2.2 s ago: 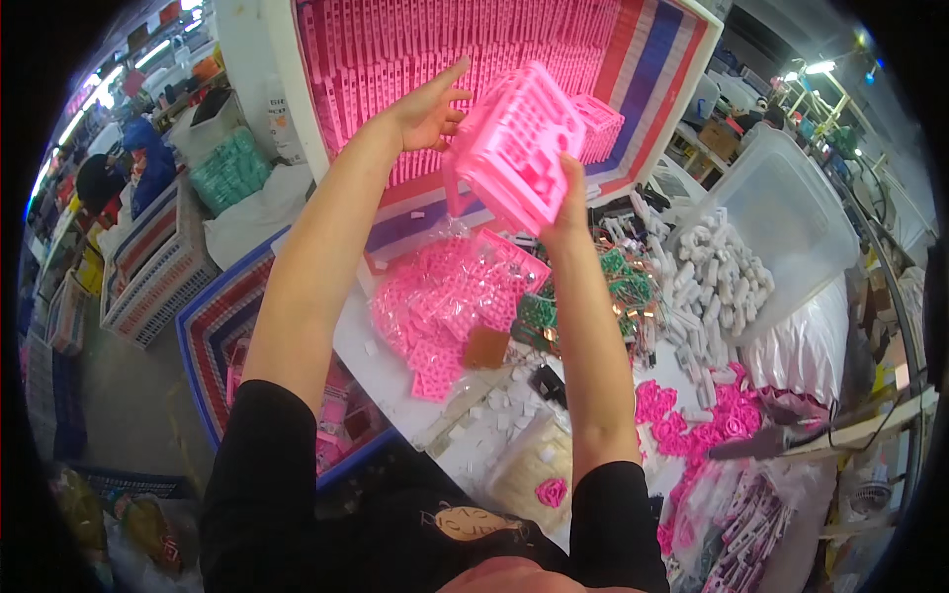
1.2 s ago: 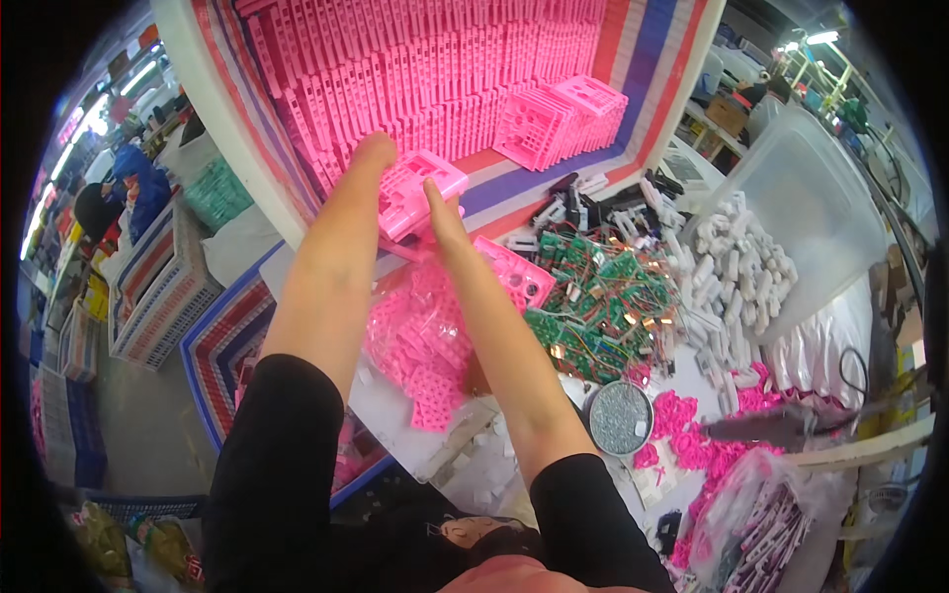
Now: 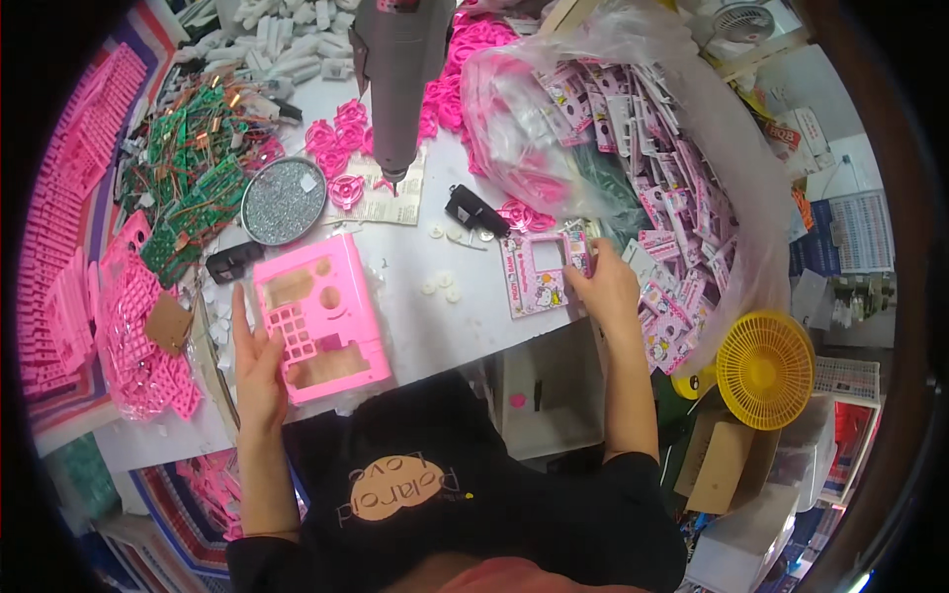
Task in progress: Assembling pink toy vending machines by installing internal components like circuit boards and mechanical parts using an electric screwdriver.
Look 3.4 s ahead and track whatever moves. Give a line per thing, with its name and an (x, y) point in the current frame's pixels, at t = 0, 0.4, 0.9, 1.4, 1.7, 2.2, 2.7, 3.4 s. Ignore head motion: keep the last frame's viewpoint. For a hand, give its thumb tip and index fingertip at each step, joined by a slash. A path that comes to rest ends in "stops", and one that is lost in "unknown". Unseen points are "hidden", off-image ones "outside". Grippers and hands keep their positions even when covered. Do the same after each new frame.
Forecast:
pink plastic front panel with keypad holes: (320, 319) (313, 324) (287, 317) (296, 314) (293, 320) (279, 322) (275, 329) (296, 313)
Hello Kitty printed faceplate: (549, 270) (471, 319) (266, 338) (249, 346) (253, 348) (248, 347) (232, 360) (258, 347)
left hand: (272, 334)/(245, 288) (269, 345)/(292, 316) (253, 352)/(255, 328) (285, 357)/(230, 321) (292, 358)/(233, 327) (218, 328)/(232, 310) (192, 319)/(224, 308) (226, 324)/(248, 323)
right hand: (574, 261)/(592, 242) (504, 275)/(493, 232) (337, 344)/(331, 284) (325, 386)/(318, 297) (331, 387)/(312, 308) (343, 372)/(319, 312) (336, 387)/(312, 333) (358, 373)/(338, 314)

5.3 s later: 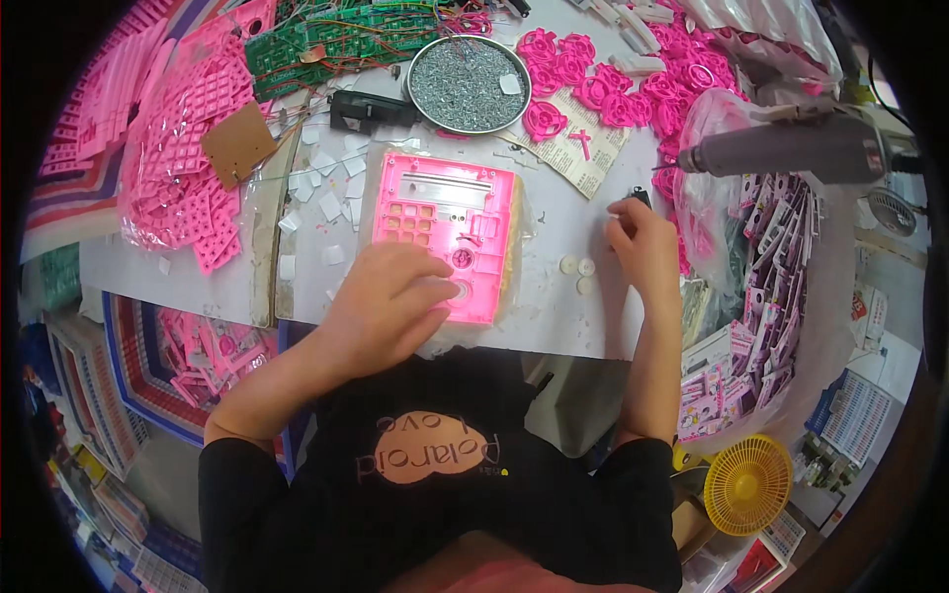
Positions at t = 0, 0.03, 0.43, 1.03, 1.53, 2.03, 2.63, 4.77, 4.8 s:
small white plastic gear: hidden hidden (483, 290) (471, 273) (463, 260) (463, 260) hidden hidden hidden
gray electric screwdriver: (793, 151) (793, 151) (793, 151) (793, 151) (793, 151) (753, 123) (643, 322) (569, 209) (569, 207)
left hand: (440, 314)/(454, 289) (443, 312)/(455, 289) (441, 315)/(446, 294) (426, 291)/(434, 258) (456, 86)/(453, 80) (473, 133)/(470, 126) (459, 296)/(461, 290) (565, 271)/(567, 113) (555, 269)/(556, 101)
right hand: (601, 223)/(606, 218) (600, 226)/(603, 218) (482, 283)/(490, 274) (471, 249)/(480, 239) (521, 223)/(540, 213) (709, 123)/(699, 52) (540, 344)/(547, 277) (444, 208)/(473, 177) (446, 209)/(476, 179)

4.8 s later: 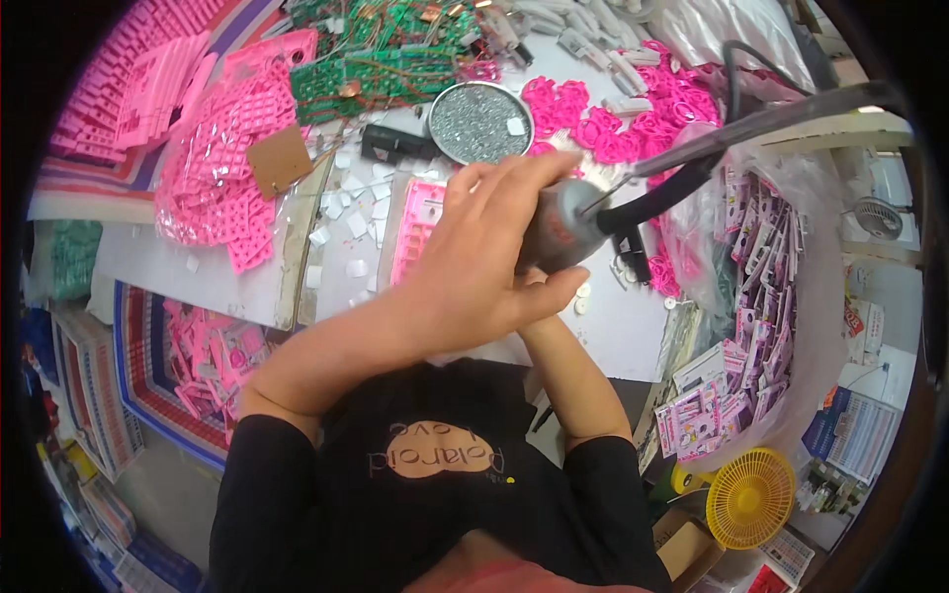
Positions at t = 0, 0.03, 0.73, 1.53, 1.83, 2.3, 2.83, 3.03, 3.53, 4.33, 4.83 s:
small white plastic gear: hidden hidden (495, 265) (481, 262) (459, 243) (490, 266) (482, 272) (480, 274) (473, 279) stops
gray electric screwdriver: (564, 225) (564, 224) (681, 269) (702, 272) (696, 150) (696, 150) (696, 150) (696, 150) (725, 181) (688, 206) (652, 254)
left hand: (561, 274)/(559, 144) (553, 272)/(550, 135) (460, 285)/(467, 258) (477, 269)/(474, 264) (454, 249)/(458, 238) (446, 242)/(454, 216) (439, 263)/(447, 248) (441, 264)/(449, 249) (467, 234)/(474, 195) (504, 221)/(523, 165) (447, 301)/(464, 286)
right hand: (460, 227)/(485, 202) (462, 227)/(488, 203) (572, 256)/(579, 202) (587, 263)/(610, 185) (512, 266)/(544, 206) (497, 267)/(501, 255) (483, 275)/(488, 266) (484, 275)/(492, 258) (686, 205)/(671, 122) (559, 215)/(587, 158) (539, 254)/(566, 201)

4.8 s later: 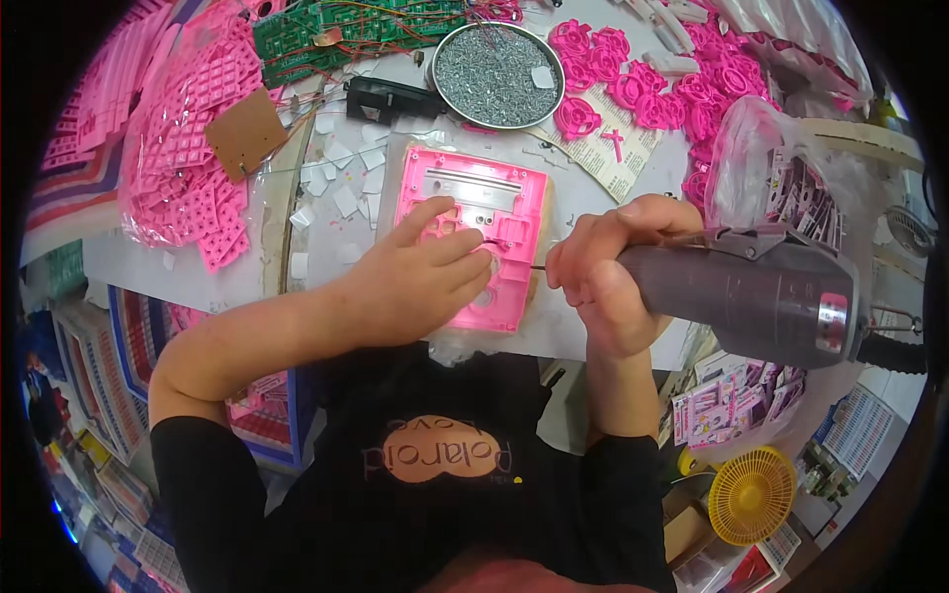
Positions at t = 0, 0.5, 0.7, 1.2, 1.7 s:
gray electric screwdriver: (727, 289) (630, 297) (609, 322) (800, 207) (794, 61)
left hand: (458, 288)/(478, 271) (458, 292)/(466, 281) (452, 300)/(458, 288) (274, 193)/(271, 177) (248, 143)/(232, 104)
right hand: (584, 268)/(624, 197) (498, 270)/(529, 241) (480, 276)/(510, 253) (701, 197)/(775, 138) (602, 237)/(626, 196)

